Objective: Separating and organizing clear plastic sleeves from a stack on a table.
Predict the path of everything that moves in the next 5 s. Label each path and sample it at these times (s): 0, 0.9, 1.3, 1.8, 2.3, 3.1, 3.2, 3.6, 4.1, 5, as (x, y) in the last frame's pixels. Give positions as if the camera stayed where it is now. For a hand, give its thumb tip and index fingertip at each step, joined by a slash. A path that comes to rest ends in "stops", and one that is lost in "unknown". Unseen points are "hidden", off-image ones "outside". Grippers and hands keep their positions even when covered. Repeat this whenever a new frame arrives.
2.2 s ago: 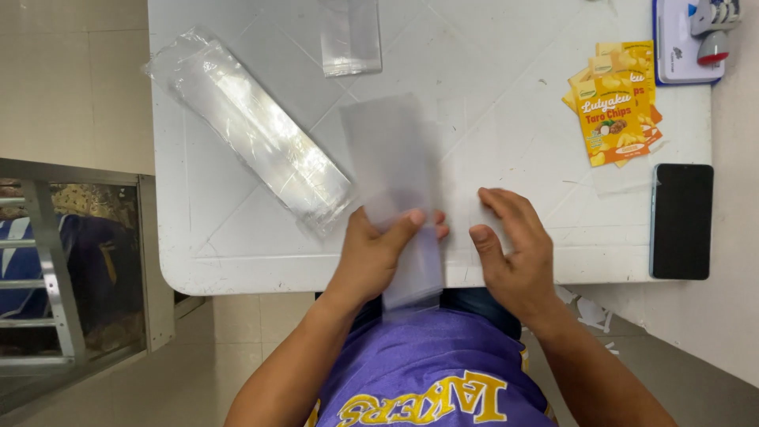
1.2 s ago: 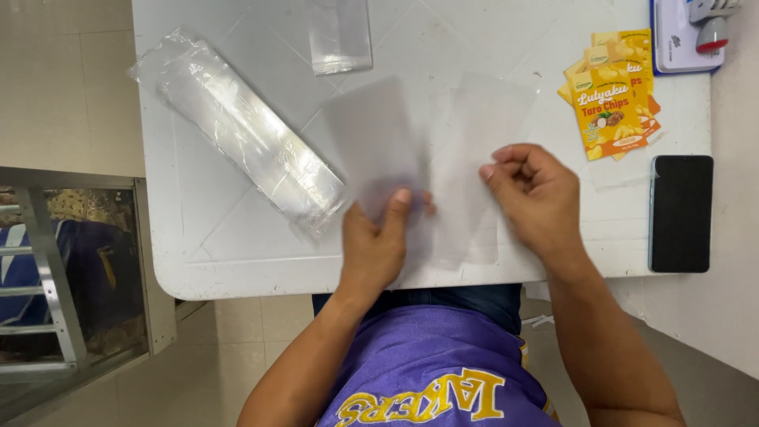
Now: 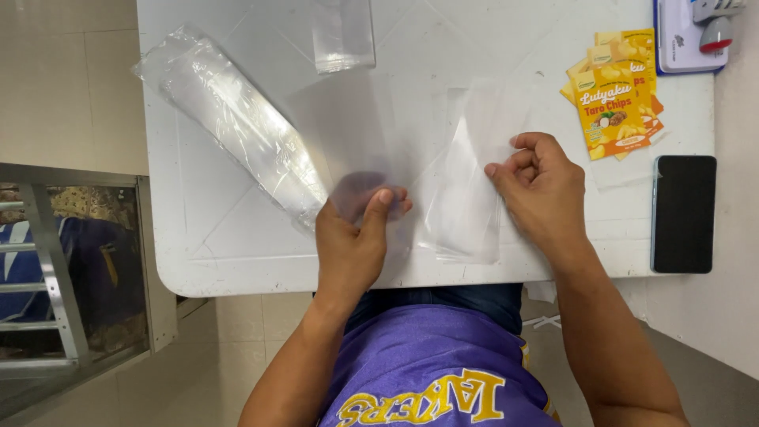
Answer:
stack of clear plastic sleeves: (356, 176) (416, 179) (414, 179) (406, 179) (398, 180) (473, 170) stops
left hand: (387, 190)/(392, 190) (445, 204)/(428, 199) (442, 213)/(423, 193) (442, 207)/(420, 191) (432, 205)/(410, 189) (457, 214)/(445, 217) (443, 215)/(434, 216) (327, 242)/(309, 240) (315, 236)/(290, 224) (407, 274)/(414, 262)
right hand: (492, 166)/(514, 146) (471, 182)/(479, 168) (453, 200)/(471, 170) (467, 188)/(489, 155) (484, 169)/(519, 139) (476, 177)/(477, 168) (507, 150)/(514, 141) (490, 164)/(501, 161) (328, 216)/(316, 206) (432, 288)/(439, 248)

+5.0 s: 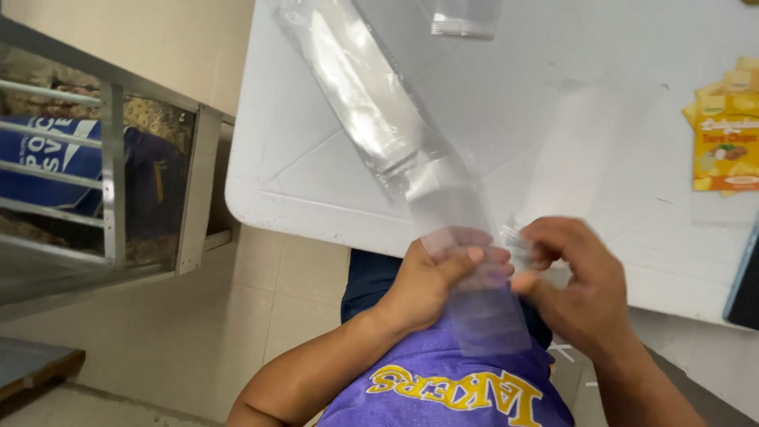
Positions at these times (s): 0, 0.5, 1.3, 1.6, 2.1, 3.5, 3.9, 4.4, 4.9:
stack of clear plastic sleeves: (562, 166) (562, 166) (562, 166) (562, 166) (562, 166) (562, 166) (562, 166) (581, 167) (578, 195)
small bunch of clear plastic sleeves: (465, 255) (472, 190) (483, 180) (573, 167) hidden hidden hidden hidden hidden
left hand: (482, 254)/(489, 244) (501, 221)/(505, 202) (507, 197)/(499, 184) (548, 230)/(523, 209) (403, 189)/(380, 178) (550, 269)/(550, 254) (548, 230)/(536, 181) (558, 261)/(544, 180) (539, 280)/(531, 209)
right hand: (508, 274)/(526, 236) (628, 175)/(654, 156) (600, 171)/(665, 159) (580, 180)/(595, 168) (479, 195)/(477, 182) (597, 238)/(603, 203) (618, 168)/(674, 153) (594, 96)/(616, 64) (561, 160)/(601, 87)

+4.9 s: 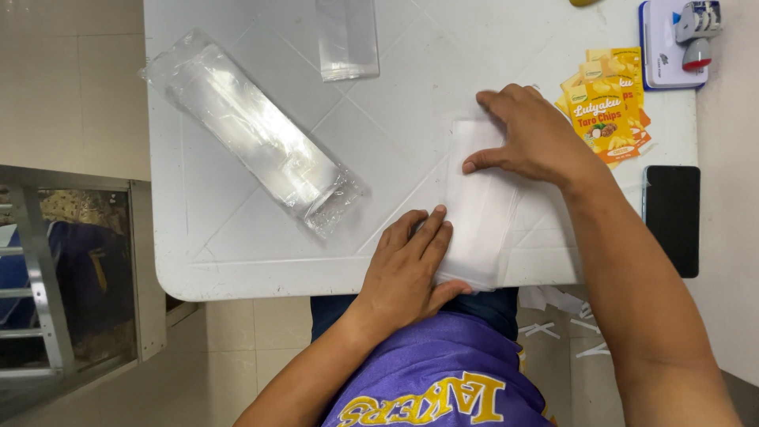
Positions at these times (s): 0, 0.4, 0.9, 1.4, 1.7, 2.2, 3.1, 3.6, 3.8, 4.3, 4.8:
stack of clear plastic sleeves: (484, 202) (482, 211) (455, 186) (485, 209) (517, 215) (504, 236) (463, 186) (463, 194) (454, 193) (440, 230) (289, 284)
single clear plastic sleeve: hidden hidden hidden hidden hidden hidden hidden (503, 203) (502, 193) (506, 111) (347, 157)
left hand: (471, 288)/(450, 223) (473, 293)/(450, 226) (443, 178)/(434, 162) (440, 197)/(417, 131) (432, 204)/(456, 169) (418, 240)/(456, 208) (444, 206)/(449, 192) (446, 205)/(452, 190) (438, 205)/(444, 194) (427, 229)/(427, 232) (285, 285)/(293, 254)
right hand: (464, 172)/(481, 101) (473, 174)/(486, 137) (480, 162)/(554, 77) (547, 237)/(525, 199) (579, 243)/(585, 202) (571, 255)/(560, 230) (495, 250)/(486, 217) (502, 229)/(505, 211) (510, 221)/(516, 204) (556, 146)/(577, 136) (421, 178)/(433, 157)

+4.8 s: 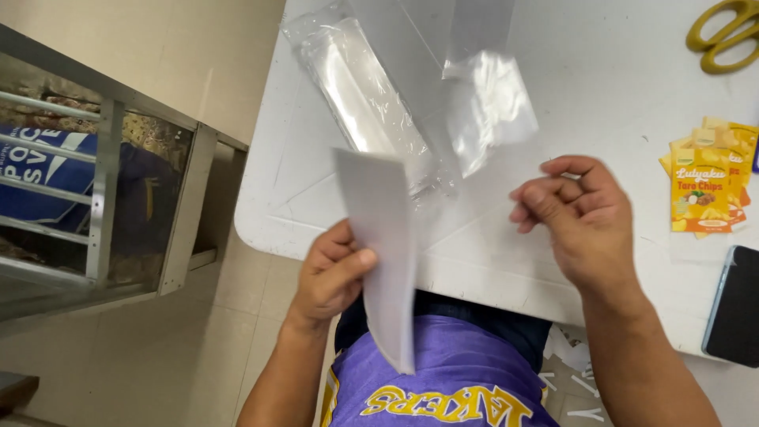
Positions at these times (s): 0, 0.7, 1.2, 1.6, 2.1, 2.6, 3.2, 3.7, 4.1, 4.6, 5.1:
stack of clear plastic sleeves: (382, 255) (447, 207) (527, 204) (544, 170) (616, 56) (581, 21) (570, 64) stops
single clear plastic sleeve: (504, 148) (532, 149) (532, 149) (532, 149) (532, 149) (532, 149) (532, 149) (532, 149) (541, 202) hidden hidden
yellow taro chips label in sleeve: (700, 190) (711, 189) (757, 185) (570, 203) (628, 53) outside (584, 42) stops
left hand: (371, 255)/(382, 228) (438, 222)/(442, 210) (514, 215)/(503, 226) (529, 190)/(535, 178) (543, 205)/(547, 174) (510, 222)/(521, 202) (478, 237)/(481, 221) (474, 241)/(476, 227) (417, 236)/(410, 228) (405, 221)/(397, 214) (422, 227)/(419, 211)
right hand: (529, 191)/(546, 173) (683, 228)/(741, 230) (757, 218)/outside (576, 228)/(583, 226) (614, 82)/(620, 66) (587, 16)/(598, 24) (607, 137)/(624, 117) (559, 168)/(568, 147) (497, 219)/(499, 204) (408, 172)/(411, 169) (417, 183)/(421, 186)

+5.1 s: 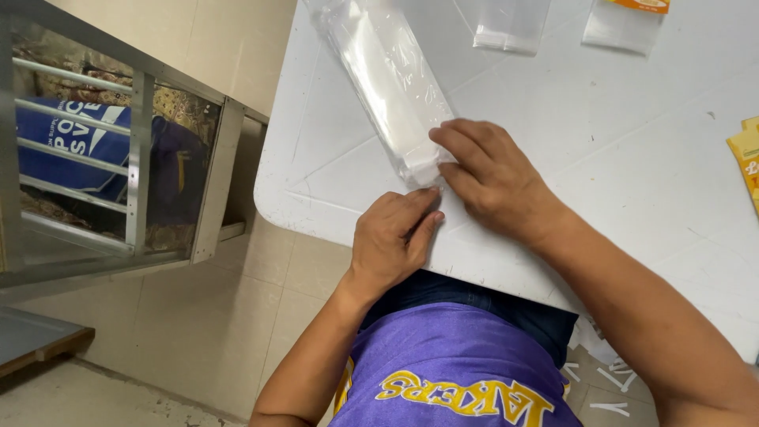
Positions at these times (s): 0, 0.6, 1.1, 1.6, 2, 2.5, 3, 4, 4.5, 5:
thin stack of clear plastic sleeves: hidden (470, 259) (496, 227) (530, 226) (495, 208) (492, 200) (492, 194) (594, 226) (592, 260) (625, 238)
left hand: (442, 212)/(440, 194) (486, 255)/(499, 252) (513, 232)/(523, 227) (558, 241)/(552, 230) (530, 223)/(512, 201) (521, 208)/(505, 193) (510, 199)/(510, 194) (590, 208)/(583, 144) (575, 219)/(601, 163) (555, 176)/(619, 140)
right hand: (439, 165)/(443, 168) (557, 267)/(554, 242) (568, 261)/(594, 223) (609, 224)/(623, 202) (598, 200)/(643, 178) (618, 197)/(655, 184) (625, 210)/(641, 200) (634, 217)/(655, 202) (582, 331)/(561, 334) (653, 312)/(687, 286)

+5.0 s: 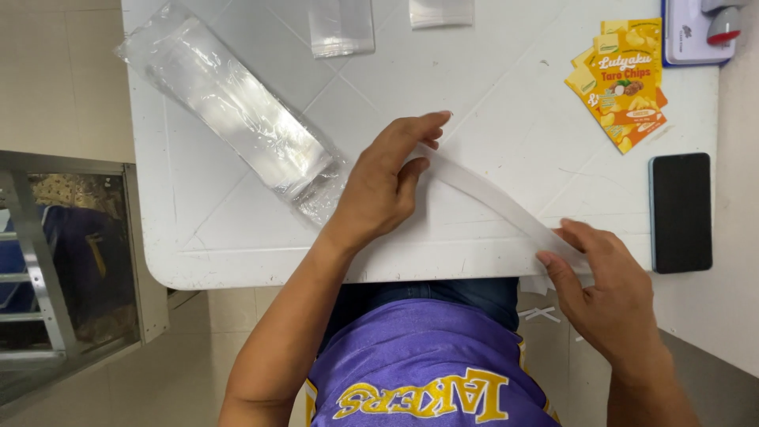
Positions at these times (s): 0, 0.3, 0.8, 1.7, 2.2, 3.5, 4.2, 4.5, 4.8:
thin stack of clear plastic sleeves: (496, 202) (497, 198) (498, 164) (466, 155) stops
small bunch of clear plastic sleeves: hidden hidden hidden hidden hidden (419, 239) (441, 215) hidden hidden
left hand: (413, 164)/(444, 119) (399, 178)/(450, 134) (428, 159)/(426, 122) (264, 209)/(266, 199) (289, 238)/(292, 229) (433, 255)/(432, 232) (451, 227)/(437, 201) (408, 226)/(403, 208) (349, 241)/(350, 237)
right hand: (544, 259)/(565, 226) (558, 247)/(563, 216) (531, 226)/(534, 206) (396, 214)/(372, 206) (295, 170)/(299, 163) (453, 233)/(462, 198) (455, 203)/(467, 170) (505, 145)/(536, 123) (469, 154)/(486, 142)

